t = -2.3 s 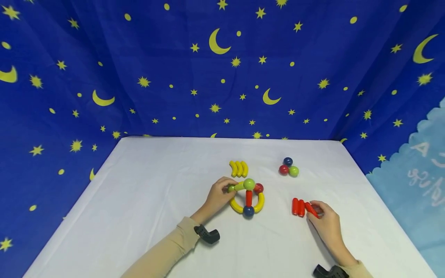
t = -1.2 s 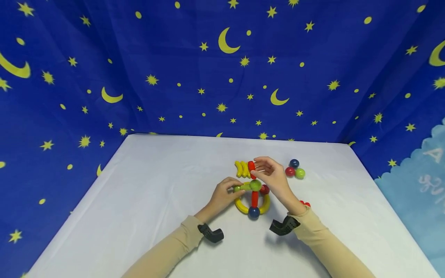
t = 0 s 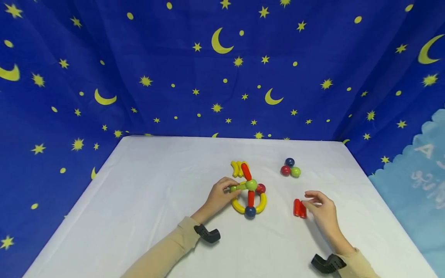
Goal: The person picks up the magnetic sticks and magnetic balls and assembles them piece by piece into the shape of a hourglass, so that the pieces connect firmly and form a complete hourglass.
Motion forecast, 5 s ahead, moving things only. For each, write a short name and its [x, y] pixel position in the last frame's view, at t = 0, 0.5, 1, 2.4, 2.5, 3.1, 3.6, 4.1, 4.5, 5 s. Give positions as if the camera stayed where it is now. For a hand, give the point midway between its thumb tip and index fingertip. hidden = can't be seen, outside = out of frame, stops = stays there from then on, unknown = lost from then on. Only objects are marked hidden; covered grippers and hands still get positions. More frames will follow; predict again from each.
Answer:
red magnetic stick: [302, 209] [305, 203] [276, 173] [257, 173] stops
green magnetic ball: [296, 171] [296, 171] hidden [295, 172] [295, 172] [257, 152] [241, 160] stops
left hand: [239, 188] [239, 189] [239, 189] [239, 189] [239, 189] [239, 189] [239, 190] [239, 173] [245, 157] [241, 160]
right hand: [302, 197] [304, 200] [275, 170] [292, 171] [292, 170] [255, 150] [239, 158] [248, 154] [279, 157] [280, 169]

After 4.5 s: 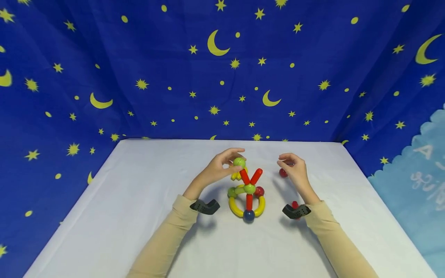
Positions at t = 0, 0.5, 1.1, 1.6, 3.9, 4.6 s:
red magnetic ball: [283, 173] [283, 173] [268, 161] [260, 163] stops
left hand: [242, 159] [239, 163] [240, 161] [239, 162] [235, 167] [234, 166]
right hand: [277, 159] [278, 171] [267, 159] [259, 161] unknown

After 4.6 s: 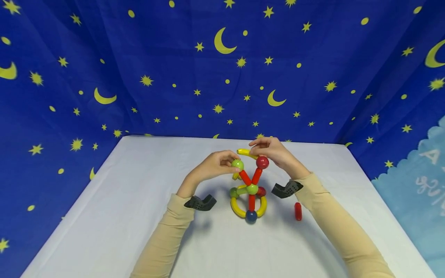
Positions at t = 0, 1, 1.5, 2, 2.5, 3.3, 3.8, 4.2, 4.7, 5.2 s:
red magnetic stick: [298, 212] [298, 212] [298, 212] [298, 212] [298, 212] [274, 183] [259, 184] stops
green magnetic ball: [238, 165] [236, 168] [237, 174] [237, 178] stops
dark blue magnetic ball: [292, 165] [292, 165] [292, 165] [292, 165] [292, 165] [292, 165] [292, 165] [292, 165] [292, 166] [281, 160]
yellow curved magnetic stick: [248, 154] [252, 159] [247, 160] [241, 161] stops
right hand: [249, 150] [263, 159] [260, 159] [258, 156] [298, 196] [269, 184] [254, 184] [278, 161] [286, 163] [275, 159]

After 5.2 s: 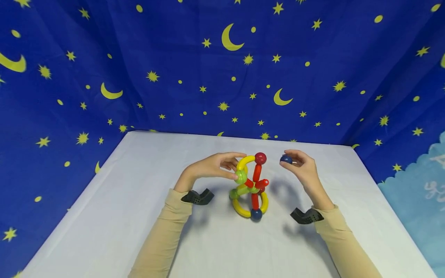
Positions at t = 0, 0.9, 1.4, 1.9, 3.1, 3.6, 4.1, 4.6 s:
dark blue magnetic ball: [286, 160] [275, 183] stops
yellow curved magnetic stick: hidden hidden hidden hidden [298, 183] [281, 162] [276, 163] [275, 167]
right hand: [280, 159] [274, 160] [247, 166] [247, 173] [296, 177] [279, 157] [273, 159] [273, 160]

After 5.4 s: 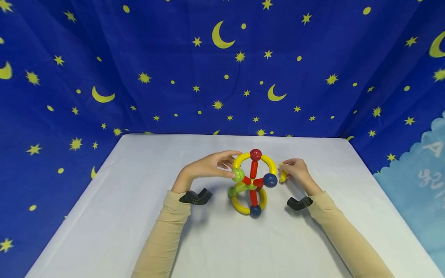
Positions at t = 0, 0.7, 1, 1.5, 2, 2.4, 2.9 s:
yellow curved magnetic stick: [283, 175] [276, 197] [263, 195] [255, 186] stops
right hand: [281, 165] [280, 186] [271, 184] [266, 179] [273, 185] [274, 185] [272, 182]

